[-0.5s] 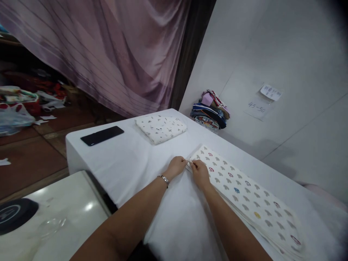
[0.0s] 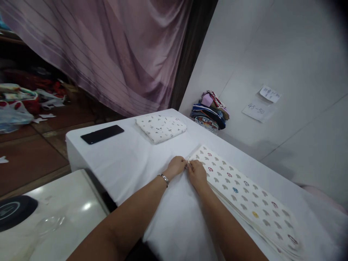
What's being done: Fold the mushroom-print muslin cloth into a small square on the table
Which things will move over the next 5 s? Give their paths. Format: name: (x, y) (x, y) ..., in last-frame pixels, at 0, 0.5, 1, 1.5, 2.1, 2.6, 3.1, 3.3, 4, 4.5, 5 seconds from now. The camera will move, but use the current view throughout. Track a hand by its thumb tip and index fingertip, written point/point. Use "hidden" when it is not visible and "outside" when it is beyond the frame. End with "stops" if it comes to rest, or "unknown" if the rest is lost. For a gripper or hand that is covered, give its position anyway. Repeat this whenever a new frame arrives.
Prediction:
mushroom-print muslin cloth: (237, 187) (237, 187) (236, 186) (236, 186) (236, 187) (236, 187) (237, 186) (236, 184) (233, 183) (230, 181) (230, 181)
left hand: (186, 162)/(185, 167) (186, 160)/(185, 163) (188, 161)/(187, 161) (188, 164)/(186, 159) (189, 162)/(187, 159) (188, 162)/(187, 160) (188, 161)/(186, 159) (186, 162)/(185, 158) (185, 162)/(186, 157) (207, 166)/(206, 157) (211, 164)/(207, 156)
right hand: (189, 164)/(187, 165) (192, 161)/(190, 162) (192, 162)/(191, 161) (192, 162)/(190, 162) (191, 164)/(187, 165) (190, 163)/(186, 164) (194, 168)/(188, 165) (198, 177)/(193, 170) (238, 197)/(238, 189) (249, 199)/(248, 190) (267, 212)/(271, 207)

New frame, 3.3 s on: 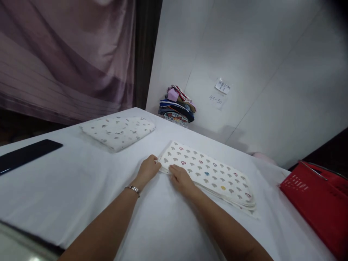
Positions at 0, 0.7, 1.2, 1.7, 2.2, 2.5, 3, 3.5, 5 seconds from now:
left hand: (158, 164)/(157, 160) (157, 163)/(157, 159) (181, 161)/(179, 153) (184, 158)/(179, 152) (193, 155)/(188, 146) (193, 154)/(188, 147) (186, 150)/(182, 144) (188, 151)/(183, 144) (194, 170)/(191, 161)
right hand: (172, 175)/(166, 170) (211, 180)/(210, 173) (218, 178)/(217, 171) (232, 184)/(235, 178) (221, 166)/(224, 162) (222, 167)/(224, 163) (213, 160)/(216, 154) (201, 159)/(203, 153) (228, 186)/(226, 178)

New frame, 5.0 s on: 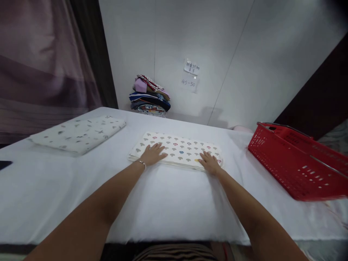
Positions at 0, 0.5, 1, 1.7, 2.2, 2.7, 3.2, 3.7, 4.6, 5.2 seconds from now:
left hand: (166, 154)/(165, 147) (182, 160)/(182, 159) (202, 165)/(200, 168) (205, 166)/(203, 168) (206, 167)/(205, 168) (206, 166)/(204, 169) (205, 167)/(202, 171) (204, 168)/(204, 171) (184, 159)/(183, 153) (151, 153)/(147, 147)
right hand: (200, 159)/(200, 154) (214, 167)/(211, 169) (215, 167)/(211, 167) (216, 168)/(214, 170) (215, 167)/(213, 170) (216, 168)/(213, 171) (216, 168)/(214, 172) (216, 170)/(213, 171) (202, 156)/(203, 150) (205, 161)/(203, 158)

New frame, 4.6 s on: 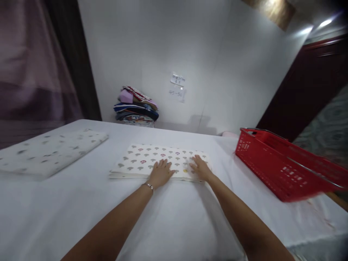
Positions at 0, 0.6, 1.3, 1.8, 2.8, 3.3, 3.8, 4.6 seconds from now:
left hand: (174, 171)/(172, 164) (137, 168)/(133, 162) (110, 173)/(107, 180) (116, 169)/(110, 175) (114, 176)/(108, 182) (112, 174)/(110, 179) (113, 173)/(112, 170) (139, 162)/(138, 156)
right hand: (192, 166)/(193, 160) (196, 171)/(194, 167) (197, 172)/(194, 169) (196, 171)/(194, 166) (195, 170)/(194, 164) (194, 171)/(193, 166) (193, 169)/(194, 163) (184, 165)/(185, 159)

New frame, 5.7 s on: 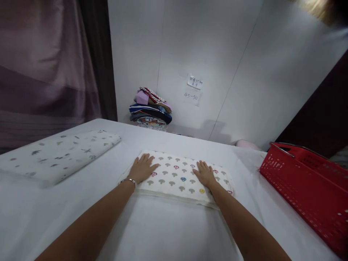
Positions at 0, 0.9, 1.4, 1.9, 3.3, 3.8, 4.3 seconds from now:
mushroom-print muslin cloth: (178, 177) (179, 175) (181, 176) (182, 181) (179, 178) (164, 178) (153, 180)
left hand: (156, 165)/(154, 157) (156, 164)/(155, 158) (173, 171)/(171, 163) (195, 193)/(195, 183) (200, 167)/(198, 165) unknown
right hand: (194, 169)/(197, 162) (226, 189)/(232, 187) (228, 191)/(234, 195) (231, 188)/(230, 193) (216, 159)/(211, 157) (198, 153)/(196, 151) (151, 151)/(153, 153)

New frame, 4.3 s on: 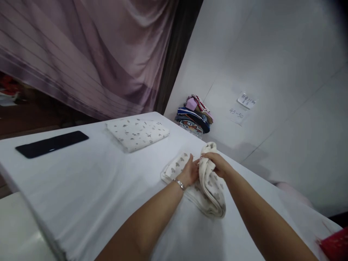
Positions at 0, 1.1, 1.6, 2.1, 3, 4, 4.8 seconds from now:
mushroom-print muslin cloth: (198, 184) (193, 178) (193, 182) (192, 181) (193, 175) stops
left hand: (188, 153)/(202, 159) (183, 157)/(178, 155) (175, 166)/(177, 161) unknown
right hand: (202, 156)/(202, 158) (181, 166)/(181, 163) (191, 155)/(193, 152) (186, 152)/(187, 151) (204, 206)/(217, 190) (214, 210)/(224, 196) (211, 215)/(211, 193)

